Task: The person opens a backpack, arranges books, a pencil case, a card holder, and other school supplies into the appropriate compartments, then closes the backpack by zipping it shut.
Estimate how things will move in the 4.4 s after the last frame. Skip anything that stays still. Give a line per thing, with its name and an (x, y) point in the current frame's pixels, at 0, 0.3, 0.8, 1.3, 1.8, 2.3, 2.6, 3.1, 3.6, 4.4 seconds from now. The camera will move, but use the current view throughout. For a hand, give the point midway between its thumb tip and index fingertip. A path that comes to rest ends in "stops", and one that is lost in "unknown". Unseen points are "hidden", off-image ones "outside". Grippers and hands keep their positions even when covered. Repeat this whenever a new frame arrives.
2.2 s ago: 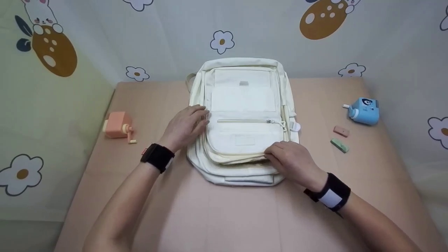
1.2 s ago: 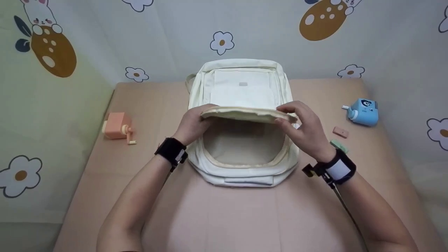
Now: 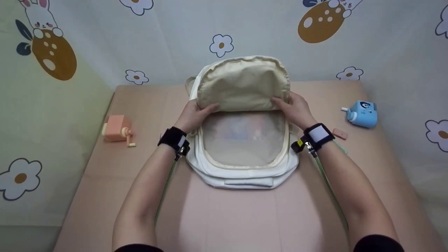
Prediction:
blue crank pencil sharpener: (362, 114) (362, 114) (362, 114) (358, 110) (358, 110) (345, 90) (304, 90) (262, 123) (262, 122) (266, 117)
right hand: (272, 102) (271, 101) (292, 102) (353, 106) (355, 110) (344, 88) (301, 93) (258, 124) (257, 124) (266, 120)

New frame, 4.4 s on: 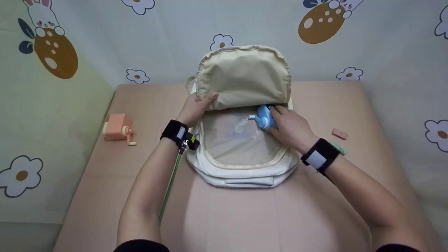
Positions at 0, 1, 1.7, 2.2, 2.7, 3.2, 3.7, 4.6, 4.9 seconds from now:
blue crank pencil sharpener: (266, 117) (272, 121) (267, 122) (252, 117) (254, 113) (258, 117) stops
left hand: (213, 99) (213, 101) (214, 99) (213, 96) (212, 95) (212, 95) (212, 93) (175, 104) (129, 111)
right hand: (266, 120) (279, 120) (267, 128) (251, 119) (254, 115) (277, 101) (269, 97) (268, 91) (269, 92)

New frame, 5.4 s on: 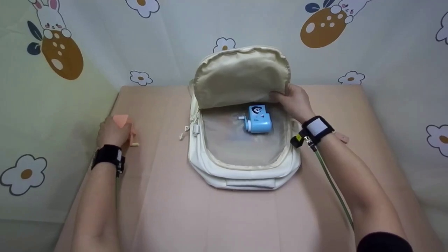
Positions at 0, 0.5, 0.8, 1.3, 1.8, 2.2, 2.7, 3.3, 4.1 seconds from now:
pink crank pencil sharpener: (122, 125) (147, 117) (195, 122) (234, 122) (237, 121) (232, 120) (230, 121) (230, 121) hidden
left hand: (119, 123) (143, 113) (195, 120) (234, 119) (236, 118) (219, 113) (202, 92) (202, 107) (210, 127)
right hand: (270, 97) (270, 96) (269, 95) (270, 96) (270, 96) (271, 96) (270, 96) (279, 98) (274, 136)

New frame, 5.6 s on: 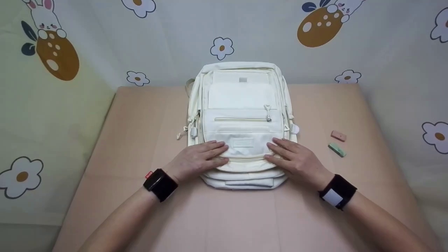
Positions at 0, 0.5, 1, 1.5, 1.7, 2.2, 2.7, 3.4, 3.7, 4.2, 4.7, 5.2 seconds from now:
left hand: (217, 164) (220, 167) (220, 166) (205, 134) (194, 113) (197, 114) (193, 114) (193, 124) (192, 127) (194, 126) (194, 130) (197, 143)
right hand: (269, 161) (266, 161) (258, 150) (222, 158) (218, 161) (218, 162) (217, 165) unknown

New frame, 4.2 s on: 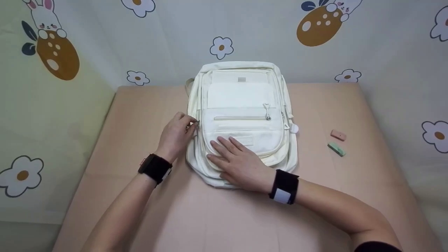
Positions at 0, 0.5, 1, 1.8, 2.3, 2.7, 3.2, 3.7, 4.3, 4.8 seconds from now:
left hand: (193, 125) (193, 130) (196, 142) (194, 144) (195, 152) (196, 157) (196, 157) (196, 160) (201, 168) (200, 166)
right hand: (212, 168) (214, 165) (214, 167) (238, 170) (237, 168) (238, 170) (258, 170) (262, 167) (261, 169) (269, 169)

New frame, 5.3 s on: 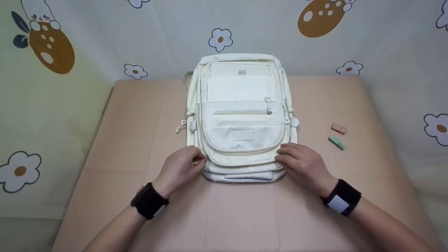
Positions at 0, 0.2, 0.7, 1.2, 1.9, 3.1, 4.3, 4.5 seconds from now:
left hand: (201, 163) (203, 165) (220, 174) (219, 173) (225, 174) (220, 163) stops
right hand: (276, 162) (276, 160) (276, 161) (282, 157) (282, 153) (281, 154) (252, 168) (256, 168)

